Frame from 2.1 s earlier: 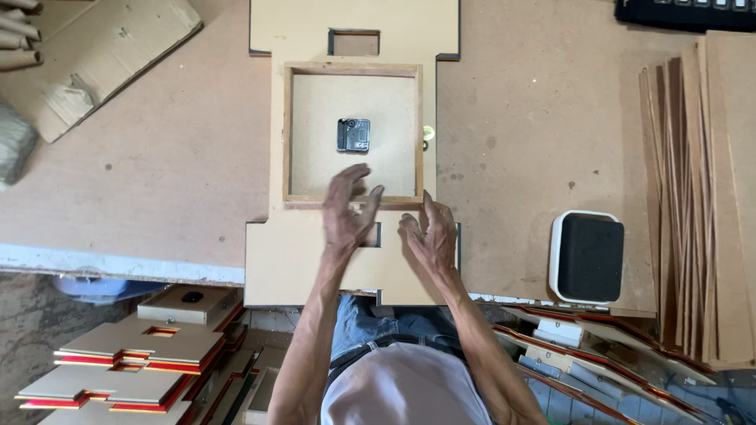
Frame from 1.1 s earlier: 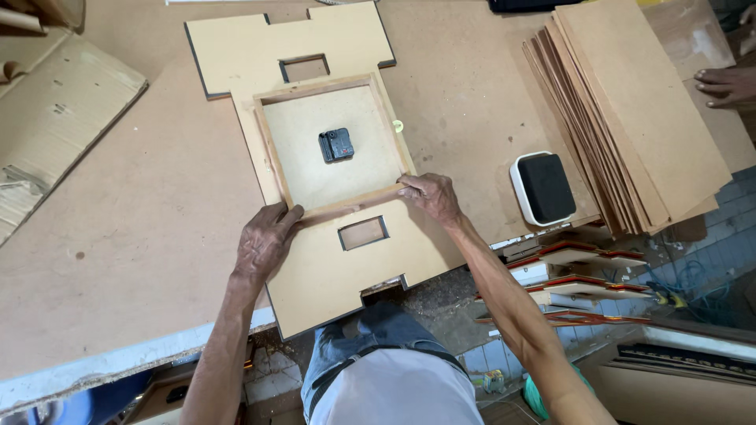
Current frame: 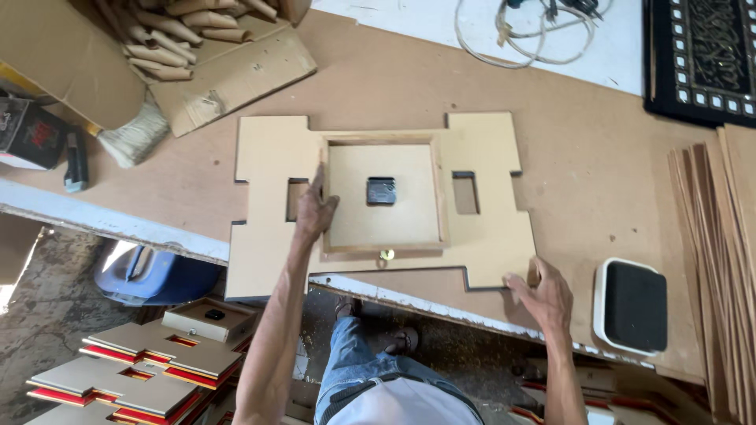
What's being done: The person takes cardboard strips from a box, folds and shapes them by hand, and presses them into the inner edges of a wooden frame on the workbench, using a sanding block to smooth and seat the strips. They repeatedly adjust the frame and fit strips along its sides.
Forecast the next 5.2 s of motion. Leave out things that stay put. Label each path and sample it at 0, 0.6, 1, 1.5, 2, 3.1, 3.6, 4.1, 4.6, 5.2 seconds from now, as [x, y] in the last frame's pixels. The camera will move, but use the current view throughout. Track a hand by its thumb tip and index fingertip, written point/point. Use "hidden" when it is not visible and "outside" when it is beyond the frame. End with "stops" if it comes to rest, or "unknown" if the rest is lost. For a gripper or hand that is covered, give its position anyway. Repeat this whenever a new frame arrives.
notched wooden clock panel with square frame: [380, 194] [395, 200] stops
brown paper strip: hidden hidden hidden [175, 63] [226, 115] [554, 351] [606, 270] [608, 285] [610, 285] [615, 283]
left hand: [340, 191]/[320, 152] [337, 239]/[330, 210] [339, 230]/[337, 209] [187, 85]/[195, 68] [237, 112]/[229, 98] [575, 354]/[578, 316] [627, 255]/[633, 211] [593, 365]/[623, 331] [580, 372]/[625, 338] [584, 367]/[631, 328]
right hand: [506, 277]/[532, 259] [511, 316]/[534, 306] [521, 320]/[543, 319] [520, 305]/[534, 298] [467, 303]/[479, 285] [558, 373]/[569, 352] [605, 314]/[611, 316] [625, 352]/[647, 355] [627, 373]/[639, 369] [608, 350]/[644, 339]

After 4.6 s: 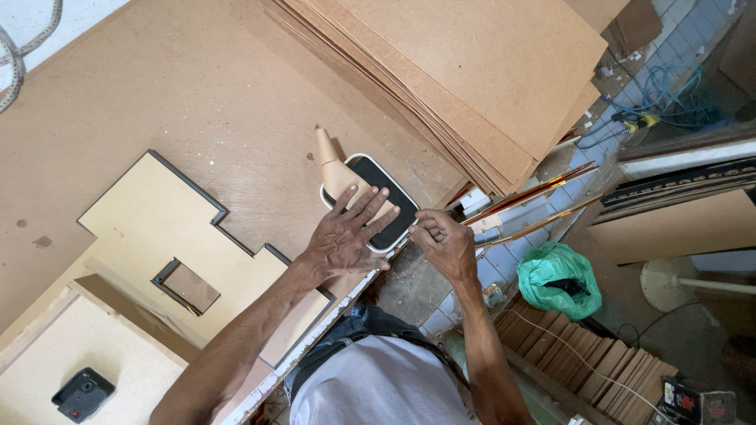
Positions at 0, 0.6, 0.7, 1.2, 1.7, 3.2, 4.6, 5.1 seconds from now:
brown paper strip: [341, 182] [341, 178] [340, 178] [343, 177] [342, 176] [413, 233] [201, 385] [189, 390]
left hand: [389, 272]/[390, 206] [387, 265]/[385, 197] [388, 264]/[385, 197] [392, 261]/[389, 197] [402, 256]/[382, 188] [396, 249]/[392, 181] outside outside
right hand: [414, 229]/[419, 214] [391, 227]/[399, 193] [388, 228]/[400, 190] [393, 220]/[403, 194] [387, 218]/[399, 211] [452, 276]/[452, 275] [253, 327]/[254, 317] [243, 325]/[244, 315]

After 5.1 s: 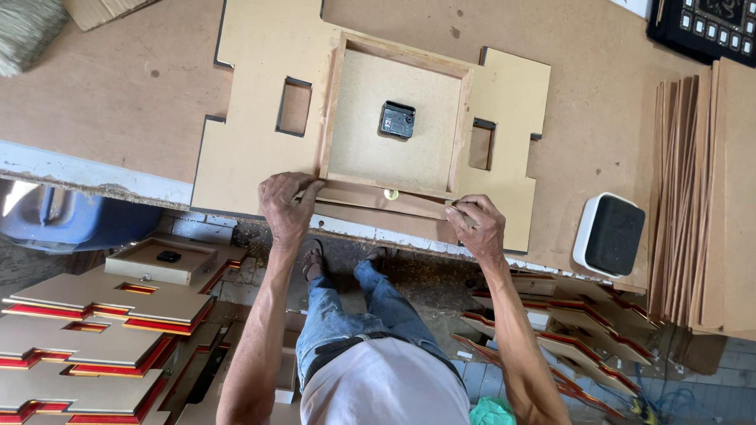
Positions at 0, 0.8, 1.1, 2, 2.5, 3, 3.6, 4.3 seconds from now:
left hand: [325, 178]/[314, 175] [325, 186]/[313, 182] [326, 186]/[313, 177] [346, 193]/[348, 171] [368, 192]/[365, 172] [355, 192]/[358, 175] [381, 191]/[379, 180] [379, 194]/[378, 181]
right hand: [447, 211]/[453, 207] [449, 206]/[454, 205] [451, 206]/[468, 189] [440, 204]/[445, 194] [406, 196]/[411, 182] [417, 200]/[421, 185] [396, 191]/[406, 185] [396, 193]/[407, 186]

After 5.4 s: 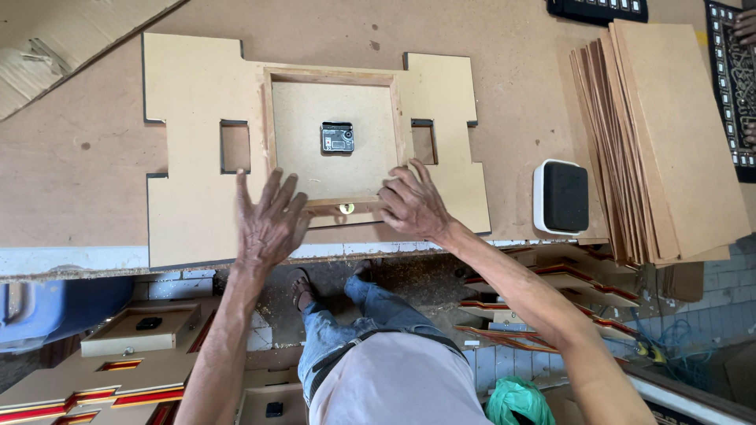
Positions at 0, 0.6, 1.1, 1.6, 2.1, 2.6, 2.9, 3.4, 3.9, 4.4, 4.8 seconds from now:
left hand: [309, 209]/[305, 196] [284, 208]/[289, 197] [335, 203]/[335, 194] [340, 208]/[332, 195] [303, 208]/[303, 184] [334, 245]/[328, 218] [314, 248]/[289, 221] [356, 247]/[346, 229] [395, 212]/[385, 198] [389, 181]/[379, 178] [285, 206]/[259, 190]
right hand: [373, 205]/[377, 193] [385, 202]/[384, 191] [348, 204]/[351, 194] [350, 205]/[353, 196] [379, 196]/[371, 191] [356, 254]/[351, 218] [414, 247]/[415, 214] [397, 240]/[398, 216] [414, 210]/[413, 196] [421, 214]/[425, 203] [390, 215]/[403, 195]

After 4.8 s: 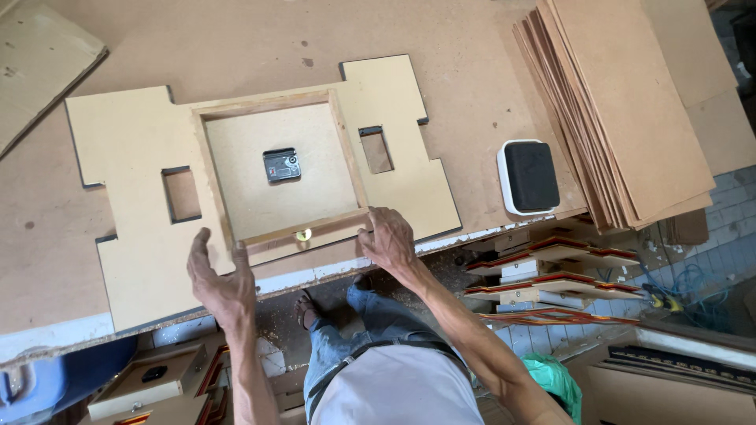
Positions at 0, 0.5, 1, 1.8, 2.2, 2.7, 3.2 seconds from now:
left hand: [247, 240]/[217, 229] [253, 244]/[244, 229] [295, 230]/[290, 222] [302, 229]/[290, 220] [308, 228]/[288, 223] [300, 229]/[293, 219] [310, 230]/[293, 220]
right hand: [359, 226]/[368, 203] [362, 212]/[369, 192] [358, 213]/[357, 202] stops

